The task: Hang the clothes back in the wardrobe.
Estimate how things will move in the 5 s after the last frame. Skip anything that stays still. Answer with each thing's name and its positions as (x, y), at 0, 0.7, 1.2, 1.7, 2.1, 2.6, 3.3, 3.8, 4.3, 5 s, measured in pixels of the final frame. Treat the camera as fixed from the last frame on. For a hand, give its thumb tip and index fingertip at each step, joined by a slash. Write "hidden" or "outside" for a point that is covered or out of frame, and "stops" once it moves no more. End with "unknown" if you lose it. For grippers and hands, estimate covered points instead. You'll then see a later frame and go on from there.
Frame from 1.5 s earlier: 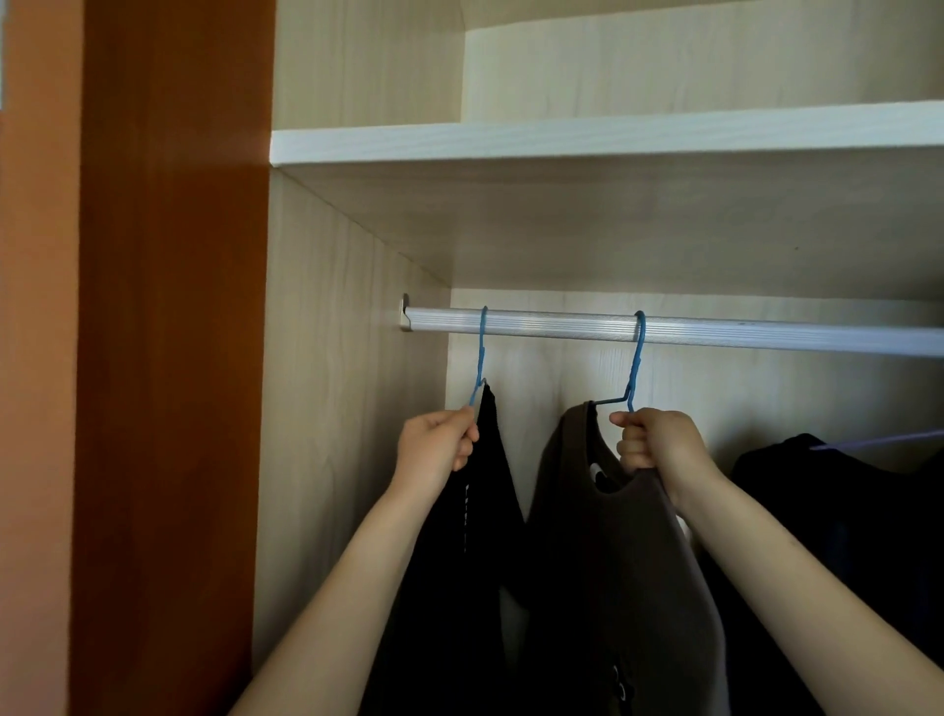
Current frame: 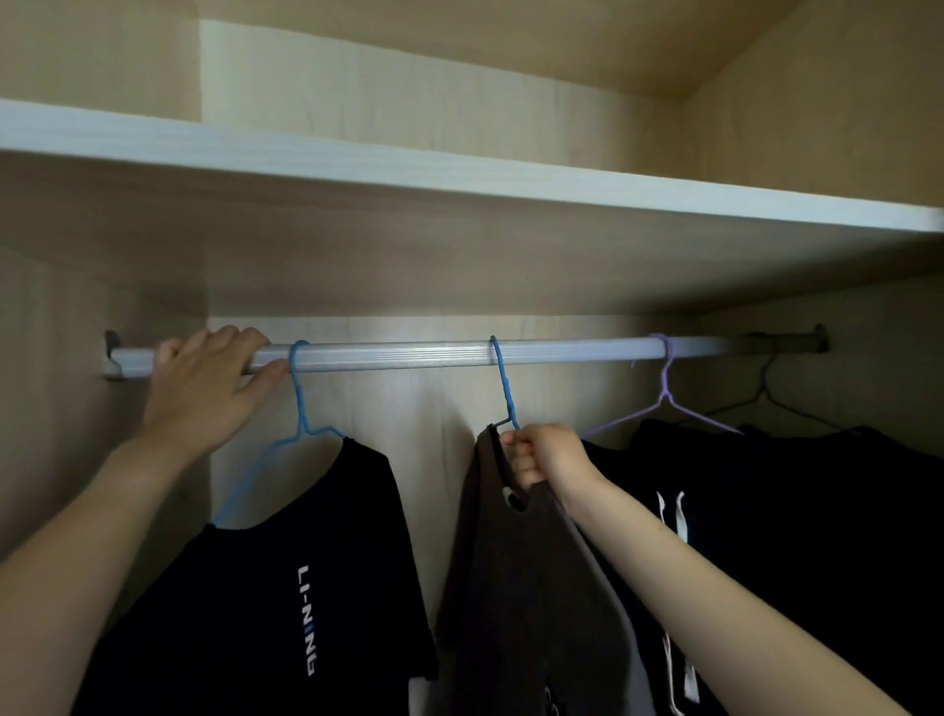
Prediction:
black Li-Ning T-shirt on blue hanger: (273, 605) (273, 605) (273, 605) (273, 605) (273, 605) (273, 605) (273, 605) (340, 624) (382, 609) (433, 614)
grey cat T-shirt on blue hanger: (546, 605) (578, 585) stops
dark drawstring pants on purple hanger: (708, 539) (716, 570) (710, 573) (761, 541) stops
black top on purple hanger: (870, 546) (870, 546) (870, 546) hidden hidden hidden (856, 568) (665, 504) stops
left hand: (280, 362)/(263, 364) (259, 364)/(252, 363) (279, 359)/(261, 363) unknown
right hand: (520, 445)/(507, 443) (697, 410)/(701, 430) (623, 424)/(610, 437) unknown

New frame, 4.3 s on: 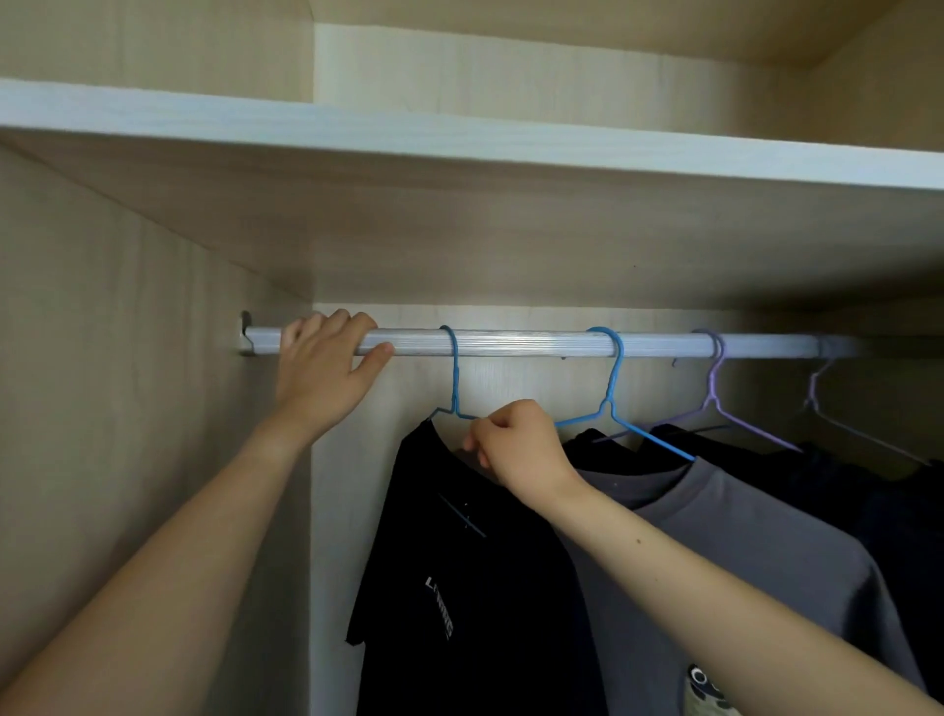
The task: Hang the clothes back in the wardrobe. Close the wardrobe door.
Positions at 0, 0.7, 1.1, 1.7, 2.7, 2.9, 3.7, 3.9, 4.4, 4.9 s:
black Li-Ning T-shirt on blue hanger: (465, 590) (511, 602) outside outside outside outside outside outside hidden hidden
left hand: (386, 344)/(370, 343) (388, 342)/(371, 343) (385, 337)/(369, 317) outside outside outside outside outside unknown
right hand: (480, 431)/(469, 458) (511, 430)/(500, 456) (599, 449)/(595, 454) outside outside outside outside outside outside outside

